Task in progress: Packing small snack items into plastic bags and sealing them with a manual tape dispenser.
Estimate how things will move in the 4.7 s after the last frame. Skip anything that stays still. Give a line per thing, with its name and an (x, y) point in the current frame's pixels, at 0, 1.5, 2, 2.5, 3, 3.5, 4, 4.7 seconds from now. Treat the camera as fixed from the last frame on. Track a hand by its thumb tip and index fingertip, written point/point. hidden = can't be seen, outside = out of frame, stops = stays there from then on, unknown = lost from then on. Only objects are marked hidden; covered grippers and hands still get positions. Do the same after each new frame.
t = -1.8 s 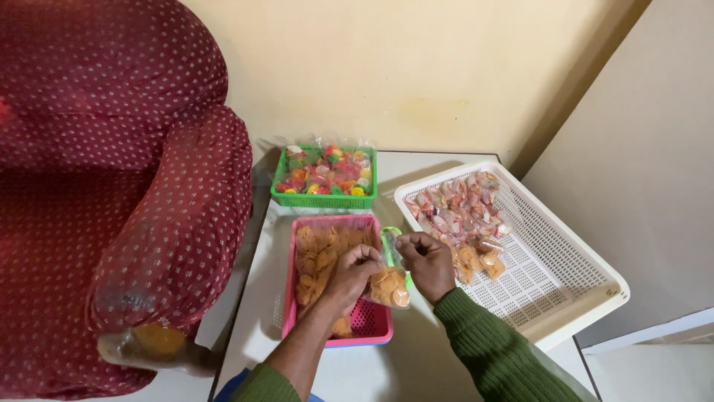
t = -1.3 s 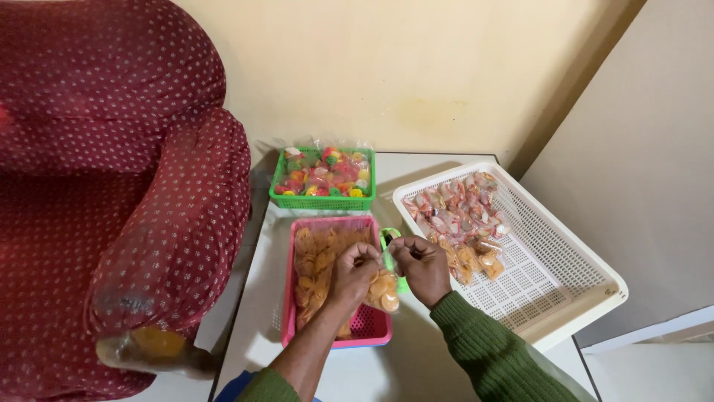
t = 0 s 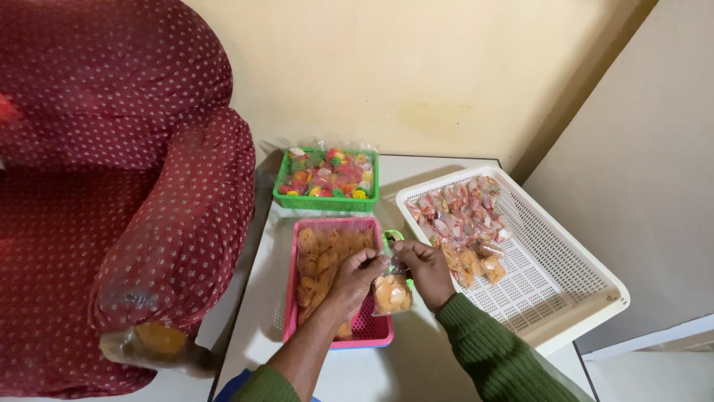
small clear bag of orange snacks: (392, 293) (390, 291) (388, 289) (388, 285) (388, 281) (385, 282) (383, 278) (384, 269)
left hand: (394, 259)/(388, 262) (382, 266)/(386, 258) (382, 268)/(385, 256) (384, 260)/(383, 260) (388, 261)/(387, 257) (384, 264)/(385, 255) stops
right hand: (393, 243)/(387, 250) (398, 260)/(390, 259) (387, 264)/(385, 257) (387, 259)/(389, 246) (386, 259)/(383, 255) (391, 260)/(386, 258) (396, 263)/(387, 257) (386, 258)/(389, 268)

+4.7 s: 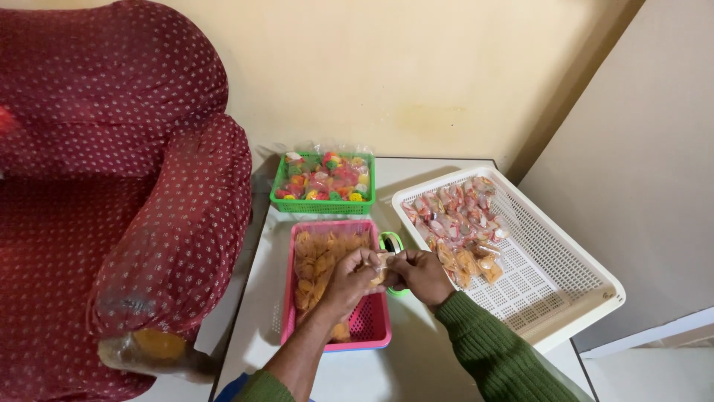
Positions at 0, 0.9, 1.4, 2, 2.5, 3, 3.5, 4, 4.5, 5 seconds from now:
small clear bag of orange snacks: (380, 271) (377, 260) (370, 260) (370, 266) stops
left hand: (379, 267)/(379, 260) (378, 260)/(373, 243) (368, 256)/(362, 244) (369, 266)/(364, 256) stops
right hand: (382, 260)/(386, 270) (385, 261)/(391, 264) (406, 257)/(404, 261) (406, 265)/(405, 273) (406, 269)/(404, 280) (409, 270)/(407, 281) (407, 278)/(410, 293) (405, 278)/(407, 293) stops

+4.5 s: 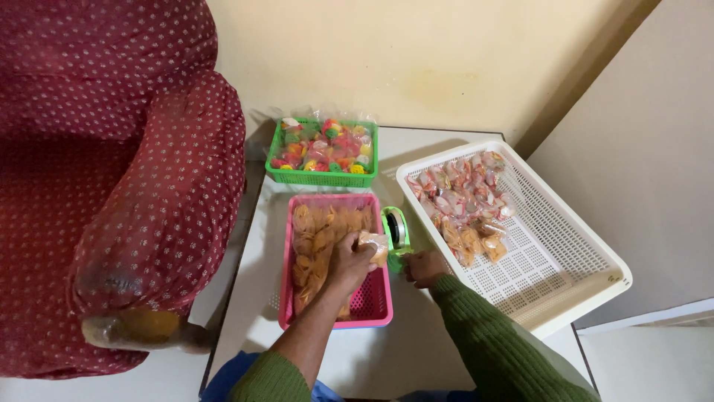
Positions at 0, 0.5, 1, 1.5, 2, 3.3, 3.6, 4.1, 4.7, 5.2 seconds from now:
small clear bag of orange snacks: (374, 247) (375, 248) (375, 248) (367, 239) (375, 237) (381, 237) stops
left hand: (374, 248)/(368, 235) (374, 249)/(367, 236) (376, 248)/(366, 236) (368, 241)/(360, 230) (375, 248)/(369, 229) (377, 246)/(377, 219) (380, 247)/(380, 221) (380, 245)/(375, 220) stops
right hand: (403, 254)/(403, 269) (406, 261)/(404, 270) (403, 261)/(401, 266) (394, 250)/(392, 254) (383, 248)/(379, 250) (385, 245)/(383, 249) (387, 245)/(385, 251) (384, 243)/(384, 252) (377, 239)/(380, 248) (378, 246)/(380, 248)

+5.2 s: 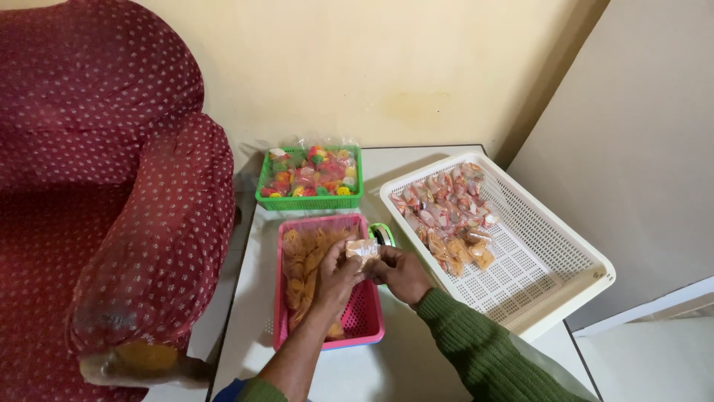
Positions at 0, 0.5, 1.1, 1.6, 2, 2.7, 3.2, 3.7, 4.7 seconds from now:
small clear bag of orange snacks: (363, 251) (372, 251) (424, 246) (466, 230) (469, 231) (482, 251) (492, 268) stops
left hand: (364, 257)/(357, 233) (368, 257)/(363, 236) (420, 254)/(408, 236) (460, 242)/(459, 218) (465, 242)/(465, 222) (422, 244)/(426, 233) (349, 254)/(356, 242) (329, 276)/(335, 271) (334, 283)/(340, 278)
right hand: (363, 262)/(365, 264) (372, 267)/(372, 254) (419, 264)/(424, 247) (461, 241)/(471, 230) (462, 238)/(471, 234) (451, 242)/(455, 235) (411, 254)/(410, 247) (348, 305)/(347, 301) (355, 306)/(358, 306)

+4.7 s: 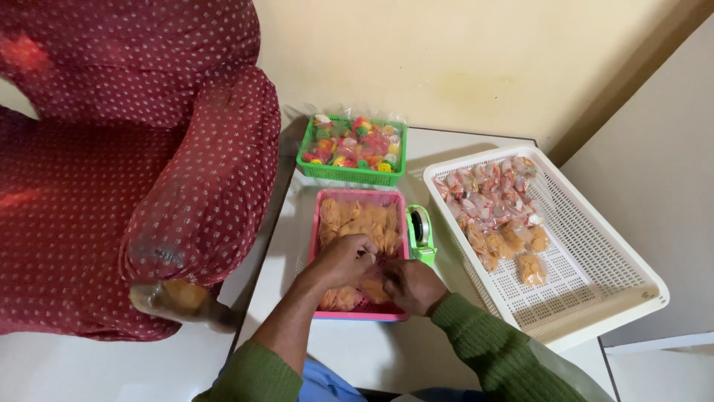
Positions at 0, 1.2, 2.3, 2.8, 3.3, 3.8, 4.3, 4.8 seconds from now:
small clear bag of orange snacks: (376, 287) (398, 253) (395, 245) (398, 250) (395, 249) (392, 257) (389, 260) (387, 261)
left hand: (370, 258)/(376, 255) (390, 234)/(393, 235) (384, 221)/(385, 224) (400, 233)/(398, 226) (388, 221)/(386, 222) (399, 225)/(395, 223) (391, 220)/(385, 220) (383, 218)/(382, 218)
right hand: (386, 284)/(388, 285) (427, 224)/(421, 232) (417, 231)/(416, 234) (413, 239)/(411, 236) (409, 232)/(410, 232) (399, 244)/(400, 244) (398, 244)/(400, 242) (404, 248)/(399, 249)

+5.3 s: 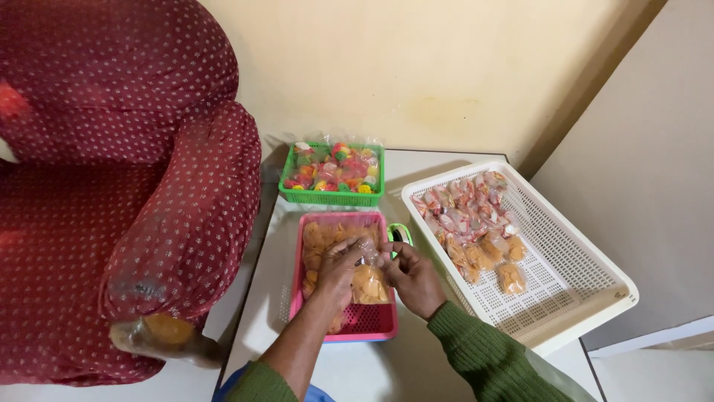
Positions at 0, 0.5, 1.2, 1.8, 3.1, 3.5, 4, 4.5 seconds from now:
small clear bag of orange snacks: (370, 283) (374, 282) (381, 288) (389, 284) (394, 290) (391, 286) stops
left hand: (371, 240)/(368, 238) (370, 235)/(373, 241) (393, 262)/(390, 257) (387, 261)/(380, 256) (394, 258)/(393, 261) (390, 254)/(392, 254) (388, 258)/(388, 251) (382, 261)/(386, 254)
right hand: (380, 262)/(381, 252) (379, 262)/(381, 271) (382, 254)/(383, 252) (397, 247)/(397, 245) (393, 243)/(389, 249) (390, 252)/(388, 253) (385, 257)/(381, 249) (393, 258)/(385, 257)

